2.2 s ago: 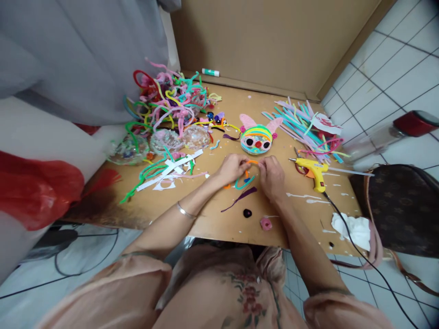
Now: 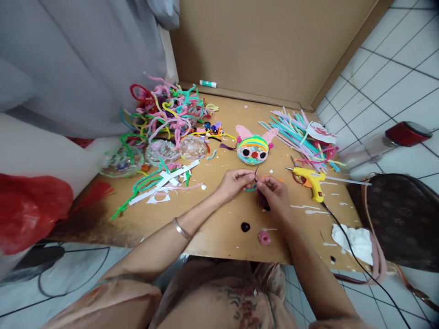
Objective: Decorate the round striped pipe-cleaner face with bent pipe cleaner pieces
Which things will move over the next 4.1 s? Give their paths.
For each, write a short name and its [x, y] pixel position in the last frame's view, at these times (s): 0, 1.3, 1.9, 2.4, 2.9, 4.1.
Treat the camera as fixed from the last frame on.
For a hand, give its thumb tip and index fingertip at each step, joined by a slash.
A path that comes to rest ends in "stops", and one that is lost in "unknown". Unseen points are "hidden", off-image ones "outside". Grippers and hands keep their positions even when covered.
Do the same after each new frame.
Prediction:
curved orange pipe cleaner piece: [280, 180] [280, 180] [264, 182] [275, 190] stops
bent teal pipe cleaner piece: [250, 190] [258, 188] [262, 193] [270, 207] stops
dark purple pipe cleaner piece: [259, 185] [260, 202] [257, 205] [257, 208] stops
left hand: [258, 176]/[257, 176] [256, 187]/[256, 186] [256, 195]/[261, 192] [262, 203]/[267, 207] [262, 203]/[267, 208] [236, 157]/[233, 165]
right hand: [256, 181]/[259, 186] [267, 197]/[261, 202] [270, 188]/[260, 181] [299, 163]/[294, 164] unknown

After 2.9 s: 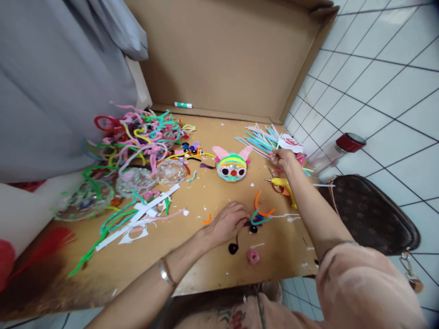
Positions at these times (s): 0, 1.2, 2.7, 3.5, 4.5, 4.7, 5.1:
long pale green pipe cleaner: hidden [206, 180] [219, 172] [253, 199] [261, 229] [262, 230] [252, 195]
left hand: [247, 219]/[252, 222] [215, 178]/[214, 186] [211, 180]/[208, 180] [226, 183]/[229, 205] [232, 197]/[240, 196] [229, 194]/[236, 192] [226, 189]/[229, 186]

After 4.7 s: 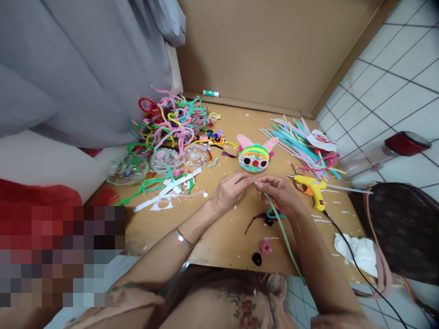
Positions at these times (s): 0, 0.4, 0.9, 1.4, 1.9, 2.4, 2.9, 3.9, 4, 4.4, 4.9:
long pale green pipe cleaner: [280, 224] [273, 188] [267, 183] [266, 185] [267, 188] [267, 189] [268, 187] [269, 188] [270, 189] [268, 188] [267, 186]
left hand: [249, 184]/[256, 183] [246, 178]/[250, 176] [246, 176]/[245, 176] [246, 178]/[245, 180] [250, 182]/[247, 184] [251, 182]/[248, 185] [250, 181]/[248, 184] [251, 183]/[251, 182] [251, 184]/[251, 183] [249, 182]/[249, 183] [248, 180]/[249, 180]
right hand: [256, 185]/[257, 188] [269, 186]/[268, 188] [264, 180]/[261, 182] stops

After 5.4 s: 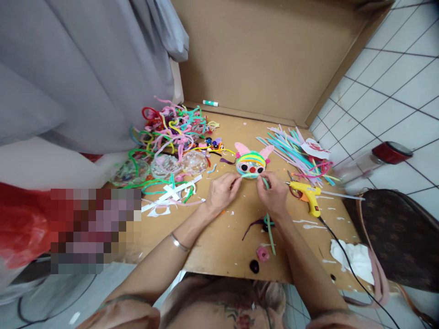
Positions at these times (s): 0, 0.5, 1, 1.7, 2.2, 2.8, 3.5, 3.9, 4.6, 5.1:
long pale green pipe cleaner: [265, 183] [261, 183] [265, 187] [269, 168] stops
left hand: [241, 180]/[241, 181] [234, 177]/[238, 177] [235, 177]/[234, 176] [248, 162]/[248, 163] [240, 160]/[242, 159] [238, 166]/[247, 165] stops
right hand: [260, 178]/[257, 178] [262, 183]/[254, 180] [259, 185]/[256, 184] [266, 164]/[261, 164] stops

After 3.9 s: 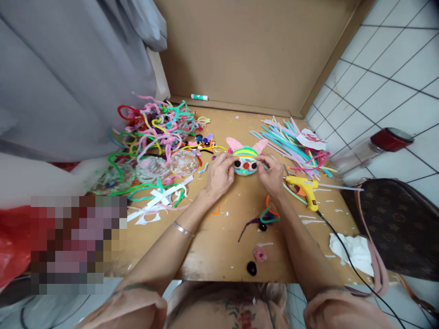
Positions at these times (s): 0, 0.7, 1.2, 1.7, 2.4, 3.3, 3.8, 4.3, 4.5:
long pale green pipe cleaner: [263, 164] [264, 164] [263, 164] [263, 164] [264, 165] [262, 166] [259, 175] [254, 182] [254, 176]
left hand: [230, 165]/[240, 161] [231, 165]/[240, 161] [231, 165]/[240, 160] [230, 165]/[240, 160] [231, 165]/[239, 161] [242, 165]/[241, 164] [239, 163]/[238, 163] [235, 162]/[237, 158] [235, 162]/[238, 160]
right hand: [259, 162]/[253, 160] [258, 163]/[253, 161] [259, 162]/[253, 161] [258, 163]/[254, 163] [258, 163]/[254, 162] [262, 167]/[256, 167] [256, 173]/[250, 172] [250, 176]/[244, 176] [252, 175]/[247, 174]

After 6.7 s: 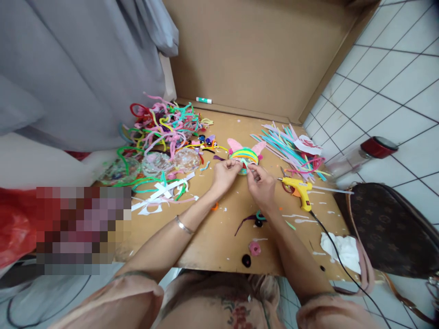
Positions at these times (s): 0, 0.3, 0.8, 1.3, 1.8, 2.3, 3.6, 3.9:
long pale green pipe cleaner: [252, 174] [249, 173] [246, 178] [243, 176] [245, 173] [248, 180] stops
left hand: [242, 163]/[240, 171] [242, 164]/[238, 169] [241, 164]/[236, 167] [239, 163]/[233, 169] [239, 168]/[234, 171] [240, 172]/[234, 175] [240, 178]/[233, 180] [242, 173]/[237, 177]
right hand: [249, 171]/[246, 168] [247, 173]/[243, 169] [244, 176]/[240, 172] [240, 175]/[238, 169] [241, 170]/[236, 168] [242, 174]/[239, 171] [243, 178]/[238, 177] [240, 178]/[237, 176]

